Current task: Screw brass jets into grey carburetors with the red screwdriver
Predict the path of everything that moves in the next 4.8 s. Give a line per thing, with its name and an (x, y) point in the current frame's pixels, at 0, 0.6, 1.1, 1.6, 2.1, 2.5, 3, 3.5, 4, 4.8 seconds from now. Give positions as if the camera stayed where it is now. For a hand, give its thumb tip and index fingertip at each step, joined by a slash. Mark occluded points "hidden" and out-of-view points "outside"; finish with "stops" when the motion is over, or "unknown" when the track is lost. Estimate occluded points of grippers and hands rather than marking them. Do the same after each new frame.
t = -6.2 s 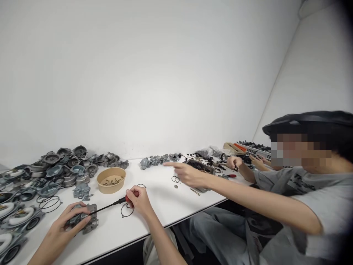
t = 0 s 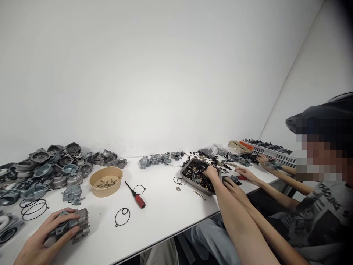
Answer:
left hand: (76, 227)/(78, 217) (76, 227)/(77, 218) (76, 226)/(75, 215) (73, 226)/(77, 218) (72, 227)/(78, 218) (72, 227)/(77, 219) (54, 237)/(55, 224) outside outside outside
right hand: (203, 172)/(206, 171) (203, 172)/(206, 171) (200, 163)/(200, 165) (119, 205)/(121, 204) (99, 212)/(103, 215) (100, 208)/(107, 214) (106, 202)/(110, 208) (106, 202)/(108, 207) stops

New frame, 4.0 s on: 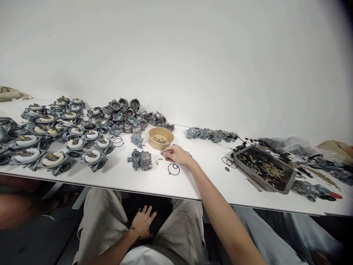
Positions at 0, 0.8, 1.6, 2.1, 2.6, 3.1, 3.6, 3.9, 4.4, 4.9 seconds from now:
black smartphone: hidden (148, 222) (152, 221) (154, 222) (154, 217) hidden hidden hidden hidden hidden
left hand: (153, 237)/(157, 212) (142, 219)/(148, 211) (151, 232)/(154, 210) (152, 237)/(157, 212) (158, 223)/(161, 207) (151, 160)/(152, 148) (147, 162)/(147, 149) (144, 155)/(142, 150) (141, 148)/(143, 149) (144, 165)/(145, 148)
right hand: (162, 153)/(162, 156) (163, 153)/(162, 156) (163, 153)/(163, 156) (162, 152)/(163, 157) (169, 147)/(170, 153) (163, 153)/(162, 157) (167, 150)/(163, 153) (163, 156)/(159, 159) stops

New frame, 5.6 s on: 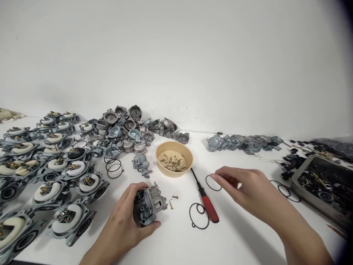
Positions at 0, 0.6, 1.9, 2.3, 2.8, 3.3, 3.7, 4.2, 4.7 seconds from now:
red-handled screwdriver: (204, 197) hidden (188, 197) (189, 194) (189, 194) (190, 195) (190, 195) (187, 194) (187, 193)
left hand: (152, 217)/(148, 188) (155, 216)/(154, 196) (151, 215)/(153, 214) (153, 213)/(154, 200) (155, 212)/(155, 196) stops

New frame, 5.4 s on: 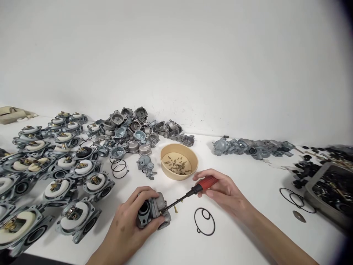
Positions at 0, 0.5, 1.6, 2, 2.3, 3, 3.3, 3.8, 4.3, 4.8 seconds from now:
red-handled screwdriver: (190, 194) (192, 195) (188, 197) (188, 198) (188, 198) (189, 201) (188, 200) stops
left hand: (159, 214)/(159, 197) (159, 214)/(159, 198) (151, 215)/(157, 212) (150, 215)/(155, 217) (150, 214)/(155, 213) (149, 215)/(154, 216) stops
right hand: (207, 184)/(198, 180) (210, 185)/(199, 179) (201, 182)/(195, 185) (200, 182)/(195, 186) (202, 189)/(199, 188) (200, 189)/(198, 192) (202, 194)/(197, 190) (204, 195)/(199, 190) (204, 197)/(201, 193) (205, 191)/(196, 187)

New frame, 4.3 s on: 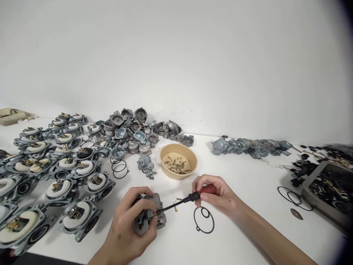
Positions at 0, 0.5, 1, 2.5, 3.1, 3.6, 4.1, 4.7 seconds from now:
grey carburetor: (148, 213) (148, 213) (148, 212) (148, 213) (148, 213) (147, 215) (140, 229) (150, 231)
red-handled screwdriver: (189, 198) (187, 196) (187, 198) (187, 199) (187, 197) (186, 204) (189, 213) outside
left hand: (150, 213)/(154, 214) (149, 213)/(153, 215) (149, 213)/(153, 213) (149, 213)/(153, 215) (148, 215)/(153, 215) (148, 216)/(153, 213) (147, 226)/(148, 224) (154, 236)/(154, 220)
right hand: (203, 196)/(200, 191) (204, 189)/(195, 186) (202, 189)/(194, 187) (197, 183)/(194, 193) (198, 193)/(193, 192) (195, 205)/(187, 201) (206, 205)/(203, 206) (170, 229)/(174, 222)

